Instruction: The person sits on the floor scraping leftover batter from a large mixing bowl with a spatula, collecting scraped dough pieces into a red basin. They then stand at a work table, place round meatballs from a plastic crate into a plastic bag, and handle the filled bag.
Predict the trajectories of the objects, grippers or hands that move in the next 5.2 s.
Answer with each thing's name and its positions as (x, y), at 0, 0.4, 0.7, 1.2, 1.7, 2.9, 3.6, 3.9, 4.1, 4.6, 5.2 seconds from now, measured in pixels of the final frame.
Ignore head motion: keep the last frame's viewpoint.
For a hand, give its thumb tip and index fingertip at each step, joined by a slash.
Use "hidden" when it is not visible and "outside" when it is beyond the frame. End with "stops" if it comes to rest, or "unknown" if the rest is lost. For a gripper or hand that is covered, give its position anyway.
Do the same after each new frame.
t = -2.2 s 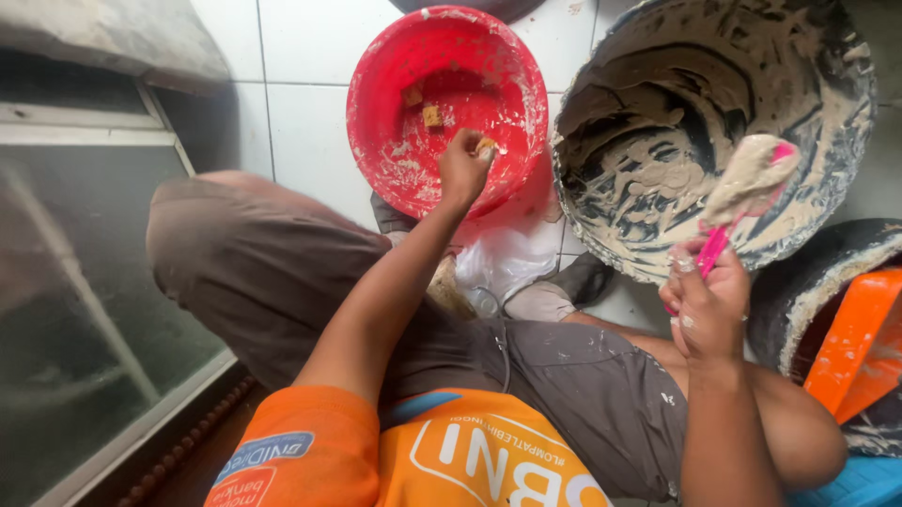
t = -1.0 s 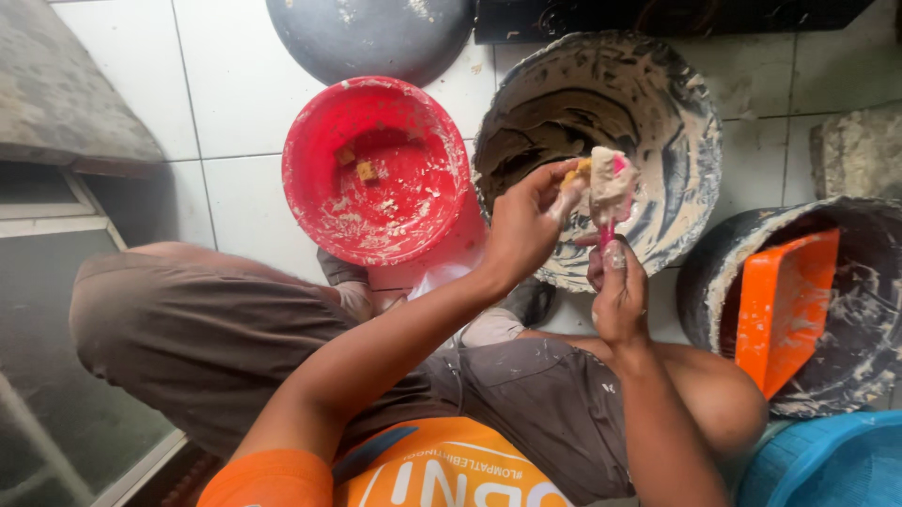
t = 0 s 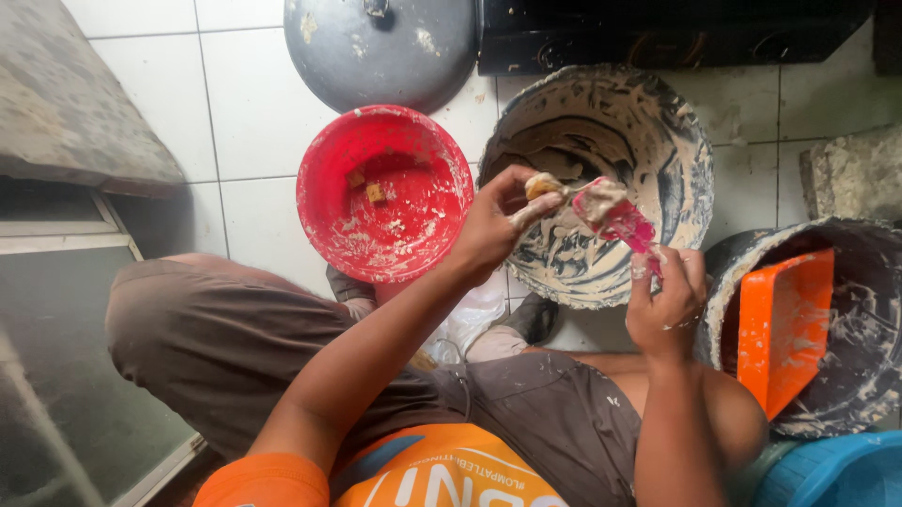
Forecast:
pink spatula: (620, 220) (647, 209) (658, 210) (654, 231) (630, 222) hidden (514, 210) (640, 208) (659, 208) (603, 217) (623, 219)
golden fried tofu piece: (544, 187) (568, 26) hidden hidden hidden hidden hidden hidden hidden hidden hidden
golden fried tofu piece: (375, 193) (375, 193) (383, 191) (396, 187) (410, 183) (472, 208) (464, 200) (590, 240) (599, 244) (557, 196) (578, 198)
left hand: (552, 206)/(547, 196) (563, 43)/(533, 21) (461, 72)/(443, 33) (388, 210)/(382, 186) (414, 194)/(410, 183) (477, 224)/(466, 221) (474, 199)/(460, 194) (589, 245)/(580, 231) (592, 247)/(592, 239) (571, 200)/(569, 197) (586, 221)/(582, 182)
right hand: (638, 257)/(650, 251) (648, 248)/(637, 243) (661, 252)/(634, 254) (647, 266)/(642, 258) (626, 255)/(621, 251) (535, 226)/(532, 197) (519, 242)/(509, 228) (602, 246)/(601, 240) (625, 248)/(620, 246) (610, 250)/(579, 251) (626, 247)/(633, 237)

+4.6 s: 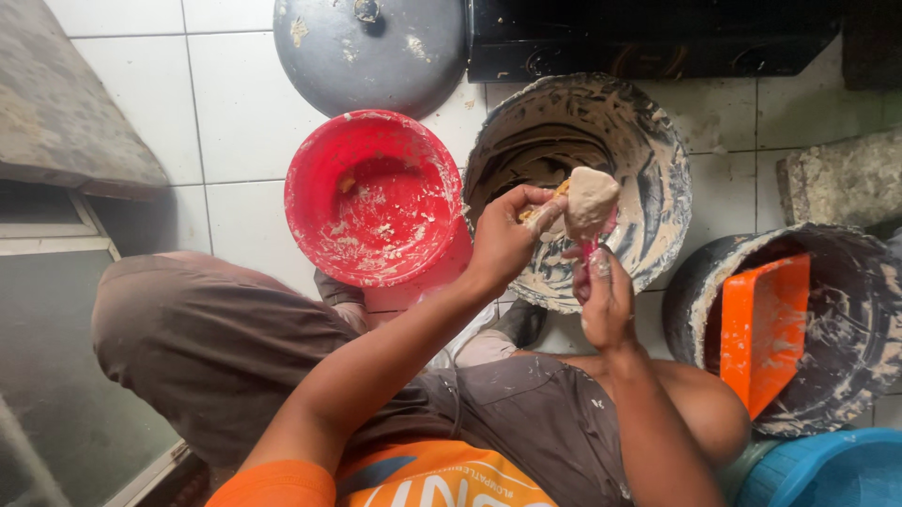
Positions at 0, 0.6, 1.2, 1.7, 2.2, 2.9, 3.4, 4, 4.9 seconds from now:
pink spatula: (591, 223) (609, 225) (649, 217) (658, 224) (647, 223) (640, 215) (627, 216) (622, 221) (598, 225)
golden fried tofu piece: (547, 201) (571, 199) (529, 99) hidden hidden hidden hidden hidden hidden
golden fried tofu piece: (347, 183) (347, 183) (347, 183) (351, 189) (355, 195) (583, 260) (564, 276) (562, 258) (576, 229)
left hand: (560, 206)/(557, 202) (575, 226)/(570, 187) (539, 104)/(534, 99) (344, 142)/(344, 127) (361, 197)/(357, 184) (584, 280)/(594, 237) (561, 281)/(577, 252) (572, 269)/(568, 240) (583, 251)/(583, 205)
right hand: (598, 254)/(567, 256) (613, 251)/(620, 242) (651, 249)/(626, 254) (666, 257)/(645, 265) (654, 260)/(634, 265) (609, 262)/(610, 254) (589, 267)/(593, 258) (578, 272)/(592, 262) (593, 265)/(585, 257)

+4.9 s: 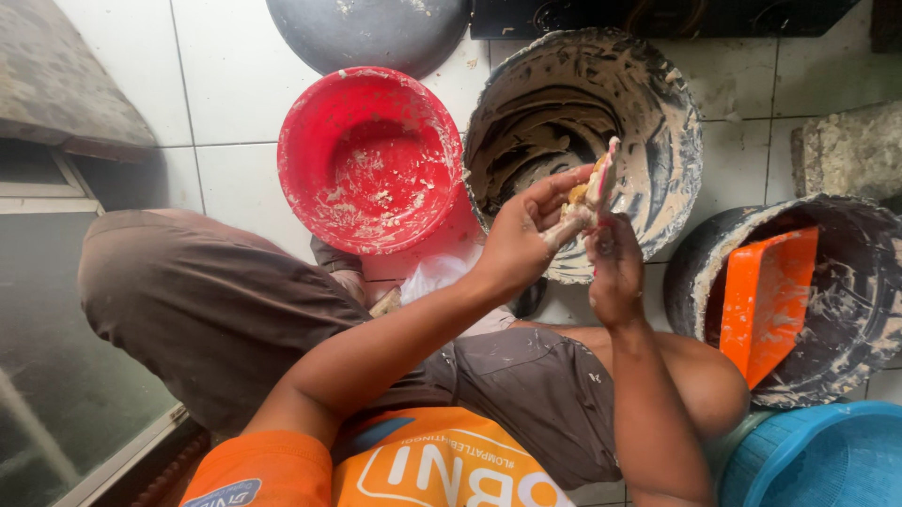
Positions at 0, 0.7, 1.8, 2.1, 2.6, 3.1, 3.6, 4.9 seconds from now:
pink spatula: (603, 190) (617, 198) (628, 186) (564, 239) (540, 241) (503, 244) (503, 244) (550, 257)
golden fried tofu piece: (581, 194) (511, 118) hidden hidden hidden hidden hidden hidden
left hand: (587, 218)/(589, 170) (517, 151)/(516, 127) (314, 99)/(301, 68) (243, 136)/(231, 101) (321, 165)/(337, 106) (328, 144)/(323, 56) (380, 181)/(368, 119) (485, 195)/(492, 169)
right hand: (596, 233)/(588, 225) (637, 231)/(649, 229) (634, 229)/(622, 225) (590, 259)/(591, 250) (504, 299)/(501, 264) (460, 205)/(448, 151) (428, 167)/(445, 103) (578, 267)/(586, 275)

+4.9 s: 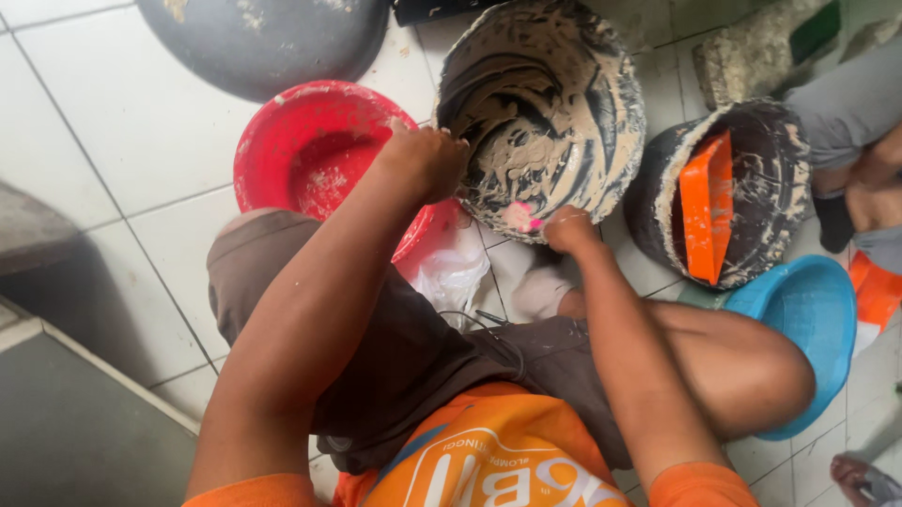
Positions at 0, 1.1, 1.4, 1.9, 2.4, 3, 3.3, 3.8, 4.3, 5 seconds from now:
pink spatula: (530, 221) (506, 96) (477, 155) (520, 196) (478, 133) (544, 128) (553, 166) (565, 121) (518, 40) (587, 216)
left hand: (462, 184)/(457, 156) (412, 259)/(408, 187) (423, 258)/(422, 182) (449, 301)/(449, 229) (451, 268)/(454, 220) (443, 259)/(447, 220) (441, 261)/(447, 222) (427, 284)/(429, 231) (434, 278)/(438, 230) (468, 277)/(470, 225)
right hand: (547, 220)/(555, 224) (524, 118)/(515, 107) (503, 162)/(481, 151) (545, 192)/(531, 191) (488, 154)/(483, 136) (547, 158)/(543, 144) (543, 171)/(542, 161) (567, 145)/(561, 133) (553, 46)/(540, 40) (607, 214)/(614, 212)

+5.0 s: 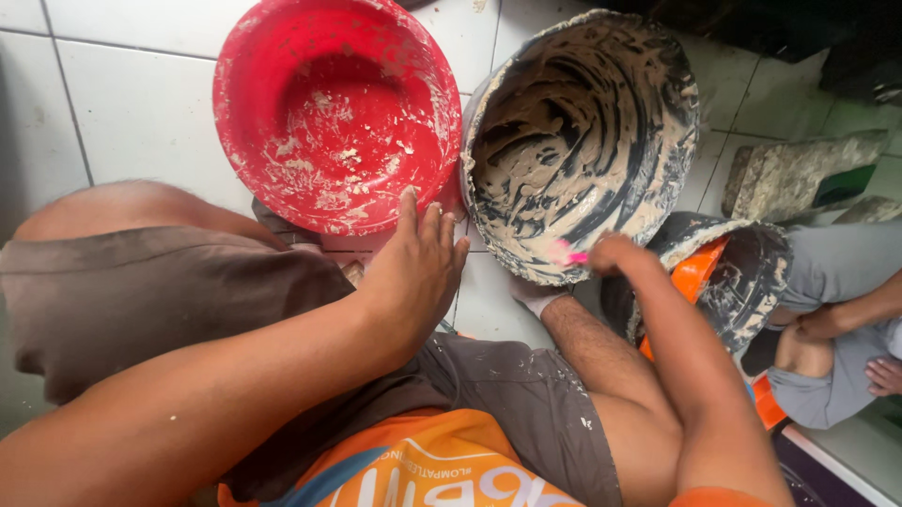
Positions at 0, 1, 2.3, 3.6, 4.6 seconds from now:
pink spatula: (571, 256) (534, 221) (574, 91) (513, 112) (512, 102)
left hand: (441, 284)/(465, 230) (450, 312)/(469, 243) (427, 296)/(452, 241) (457, 155)/(455, 133) (441, 158)/(437, 131)
right hand: (587, 258)/(593, 259) (556, 237)/(546, 237) (588, 110)/(580, 98) (513, 122)/(505, 109) (509, 110)/(506, 99)

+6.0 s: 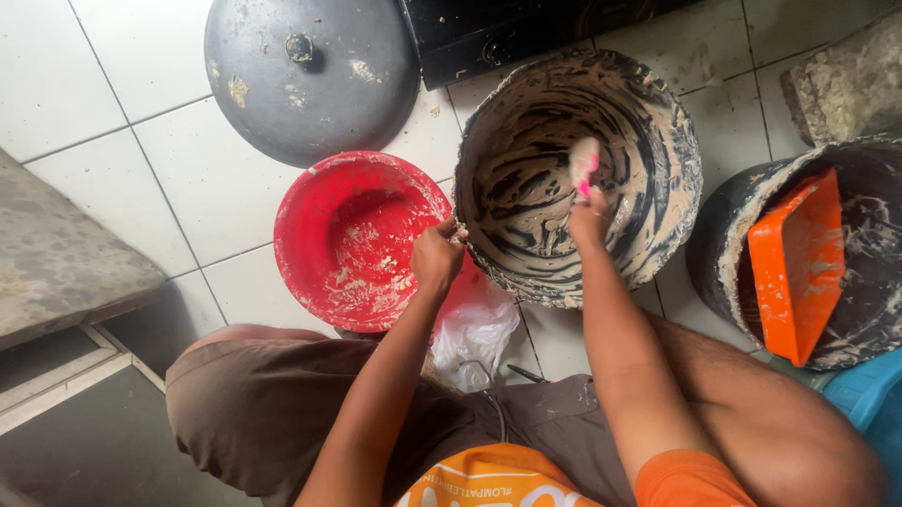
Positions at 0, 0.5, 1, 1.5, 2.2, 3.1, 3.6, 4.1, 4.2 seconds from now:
pink spatula: (584, 175) (596, 143) (486, 203) (599, 266) (563, 131) (626, 120) (662, 153) (694, 182) (690, 218)
large black mixing bowl with batter: (578, 177) (578, 183) (579, 183) (592, 199) (592, 181) (590, 178) (594, 182) stops
left hand: (456, 236)/(454, 211) (451, 247)/(452, 220) (454, 237)/(449, 221) (464, 233)/(461, 212) (463, 243)/(464, 218) (466, 240)/(465, 221) (465, 249)/(465, 227) stops
right hand: (578, 196)/(576, 182) (597, 155)/(598, 138) (504, 207)/(494, 198) (626, 269)/(622, 264) (558, 153)/(552, 158) (617, 116)/(613, 110) (606, 96)/(609, 101) (728, 179)/(734, 177) (727, 223)/(732, 210)

